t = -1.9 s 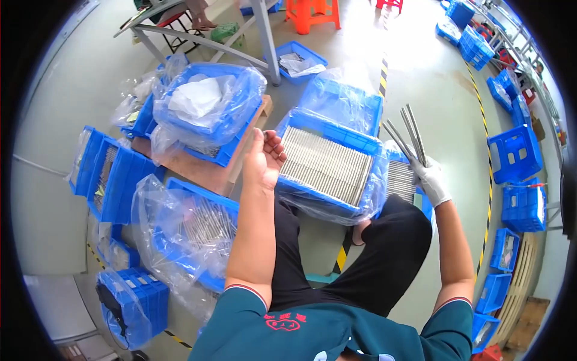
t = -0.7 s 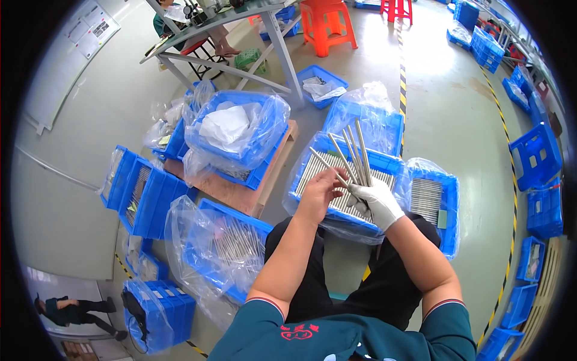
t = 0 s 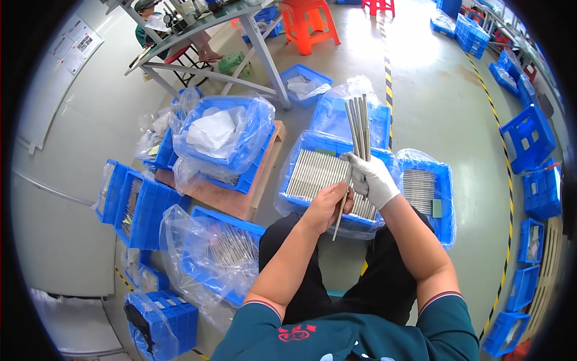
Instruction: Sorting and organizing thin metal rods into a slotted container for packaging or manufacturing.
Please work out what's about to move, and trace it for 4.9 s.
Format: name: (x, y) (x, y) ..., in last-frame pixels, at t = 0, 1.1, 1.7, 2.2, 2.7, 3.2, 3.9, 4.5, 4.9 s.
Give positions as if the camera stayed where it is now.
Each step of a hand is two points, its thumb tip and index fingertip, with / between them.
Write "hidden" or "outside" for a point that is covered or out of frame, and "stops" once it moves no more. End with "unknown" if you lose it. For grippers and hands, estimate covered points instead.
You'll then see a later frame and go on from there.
bunch of thin metal rods: (358, 155) (345, 170) (326, 179) (333, 171) (344, 169) (362, 185) (337, 183) (326, 182) (324, 183)
left hand: (342, 182)/(351, 196) (347, 195)/(352, 206) (282, 163)/(297, 164) (318, 172)/(329, 173) (320, 175)/(330, 183) (350, 199)/(352, 214) (330, 186)/(340, 199) (288, 168)/(303, 167) (290, 167)/(303, 169)
right hand: (352, 155)/(350, 163) (335, 178)/(339, 180) (335, 193)/(338, 198) (337, 179)/(334, 180) (344, 167)/(346, 172) (371, 137)/(371, 147) (335, 172)/(337, 179) (343, 192)/(341, 193) (342, 189)/(338, 186)

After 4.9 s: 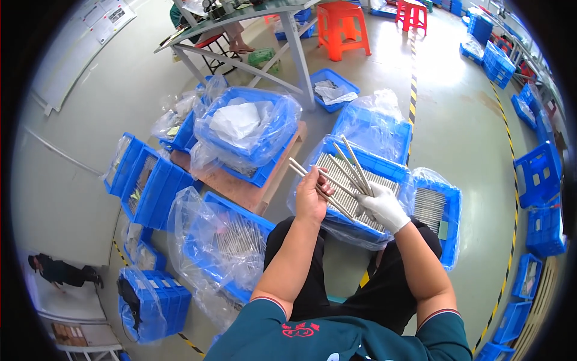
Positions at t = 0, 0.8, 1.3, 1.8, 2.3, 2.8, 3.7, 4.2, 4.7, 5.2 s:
bunch of thin metal rods: (343, 187) (354, 179) (364, 191) (358, 192) (365, 209) (355, 206) (336, 189) (349, 184) (336, 187) (338, 184)
left hand: (312, 166)/(324, 171) (340, 167)/(355, 178) (352, 172)/(359, 177) (351, 186)/(353, 201) (366, 204)/(366, 218) (348, 188)/(357, 206) (315, 170)/(329, 173) (339, 176)/(345, 180) (321, 169)/(331, 179) (327, 177)/(336, 183)
right hand: (360, 196)/(356, 192) (361, 181)/(356, 178) (361, 184)/(357, 177) (368, 166)/(364, 174) (389, 150)/(385, 160) (355, 185)/(355, 192) (357, 198)/(357, 205) (349, 189)/(346, 193) (339, 194)/(339, 195) (338, 187)/(342, 190)

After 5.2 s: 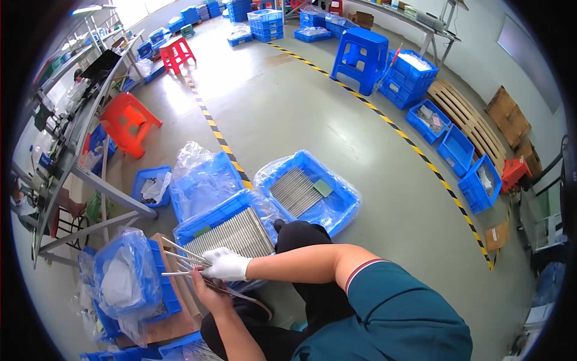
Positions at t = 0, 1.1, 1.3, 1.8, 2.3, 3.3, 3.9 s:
bunch of thin metal rods: (200, 269) (223, 268) (219, 269) (210, 269) (200, 281) (218, 276) (227, 281)
left hand: (190, 272)/(200, 269) (204, 266)/(221, 271) (204, 268)/(221, 273) (201, 268)/(214, 268) (175, 279)/(185, 269) (208, 265)/(218, 268) (204, 268)/(220, 271)
right hand: (200, 273)/(208, 269) (202, 237)/(213, 243) (202, 257)/(214, 262) (202, 257)/(215, 258) (217, 267)/(226, 269) (201, 248)/(214, 252) (207, 225)/(216, 232)

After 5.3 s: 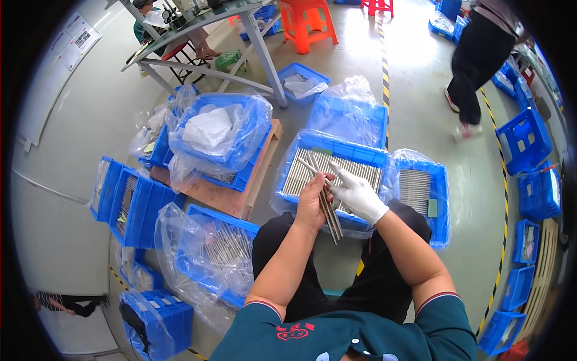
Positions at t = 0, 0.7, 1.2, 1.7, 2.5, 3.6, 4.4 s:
bunch of thin metal rods: (323, 199) (334, 205) (340, 203) (325, 188) (329, 175) (297, 178) (295, 174)
left hand: (317, 174)/(329, 177) (340, 187)/(344, 199) (334, 182)/(344, 193) (322, 173)/(331, 176) (366, 197)/(363, 197) (343, 191)/(345, 194) (347, 199)/(351, 201)
right hand: (333, 191)/(330, 168) (333, 165)/(336, 178) (349, 162)/(351, 177) (345, 188)/(340, 198) (341, 183)/(347, 179) (304, 169)/(300, 167) (301, 182)/(297, 180)

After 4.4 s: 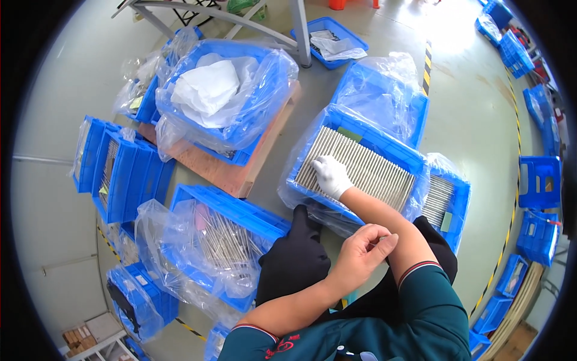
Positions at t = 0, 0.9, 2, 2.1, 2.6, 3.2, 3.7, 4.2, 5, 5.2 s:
bunch of thin metal rods: hidden (430, 220) (409, 229) (409, 229) (436, 218) (403, 206) (396, 198) (400, 191) (469, 171) (415, 200)
left hand: (392, 240)/(393, 238) (385, 223)/(386, 233) (385, 217)/(384, 227) (385, 217)/(384, 228) (374, 197)/(377, 211) (321, 160)/(346, 168) (360, 177)/(373, 184) (362, 188)/(370, 195) (374, 214)/(376, 231) (384, 218)/(390, 233)
right hand: (321, 170)/(317, 166) (445, 224)/(444, 222) (415, 238)/(415, 239) (416, 238)/(415, 239) (431, 228)/(430, 234) (403, 227)/(400, 220) (392, 221)/(387, 213) (394, 204)/(390, 201) (462, 160)/(456, 168) (410, 188)/(405, 194)

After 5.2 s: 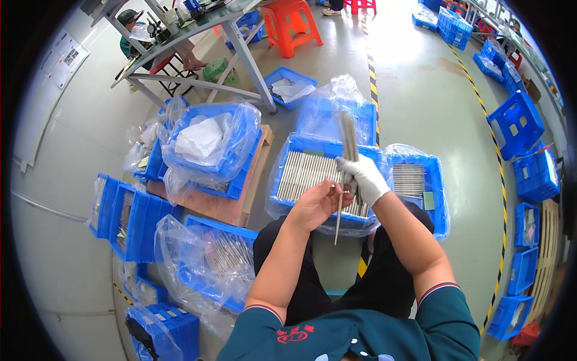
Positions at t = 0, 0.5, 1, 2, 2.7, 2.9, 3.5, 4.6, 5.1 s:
bunch of thin metal rods: (348, 164) (327, 169) (319, 177) (335, 171) (370, 161) (341, 185) (329, 176) (325, 180) (339, 183)
left hand: (326, 182)/(337, 193) (297, 173)/(307, 179) (268, 166)/(284, 167) (311, 174)/(320, 187) (324, 185)/(334, 201) (324, 184)/(337, 199) (304, 173)/(315, 178) (315, 179)/(326, 178) (335, 187)/(341, 199)
right hand: (342, 158)/(344, 166) (329, 175)/(333, 176) (330, 189)/(334, 189) (333, 168)/(336, 169) (367, 132)/(368, 143) (331, 171)/(335, 178) (335, 173)/(338, 179) (325, 182)/(322, 179) (333, 155)/(332, 163)

